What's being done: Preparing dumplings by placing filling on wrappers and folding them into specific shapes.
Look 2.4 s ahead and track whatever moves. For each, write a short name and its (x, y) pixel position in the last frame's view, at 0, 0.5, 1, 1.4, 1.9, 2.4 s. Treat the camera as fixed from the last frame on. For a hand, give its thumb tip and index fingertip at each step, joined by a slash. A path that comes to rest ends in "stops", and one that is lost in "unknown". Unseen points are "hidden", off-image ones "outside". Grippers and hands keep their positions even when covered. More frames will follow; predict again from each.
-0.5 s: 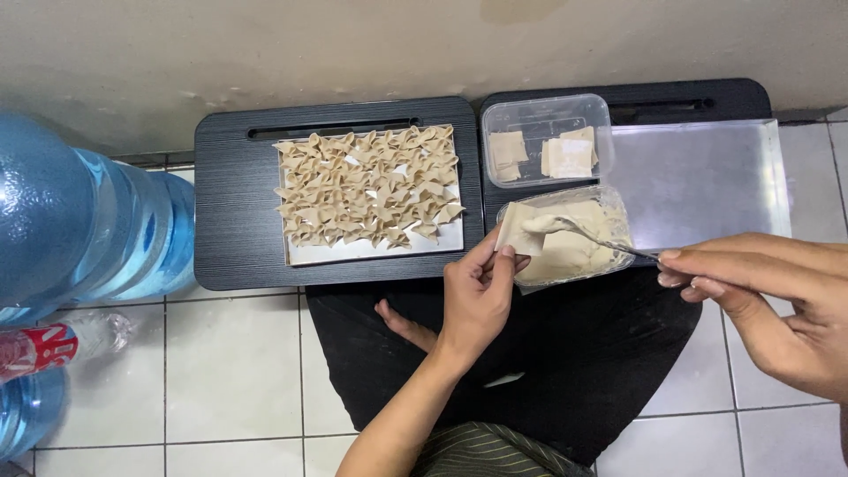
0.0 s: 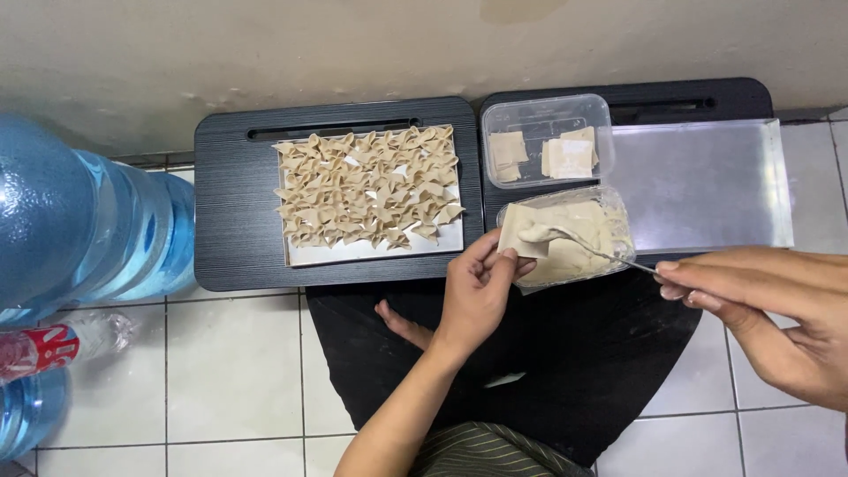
metal spoon: (620, 260) (627, 269) (631, 275) (633, 271) (631, 273) (658, 266)
left hand: (514, 255)/(525, 232) (503, 245)/(527, 248) (502, 242)/(521, 258) (498, 241)/(511, 265) (493, 240)/(507, 264) (493, 241)/(501, 273)
right hand: (700, 296)/(672, 274) (686, 309)/(665, 288) (676, 312)/(664, 301) (679, 303)/(671, 295) (689, 297)/(667, 278) (720, 297)/(694, 291)

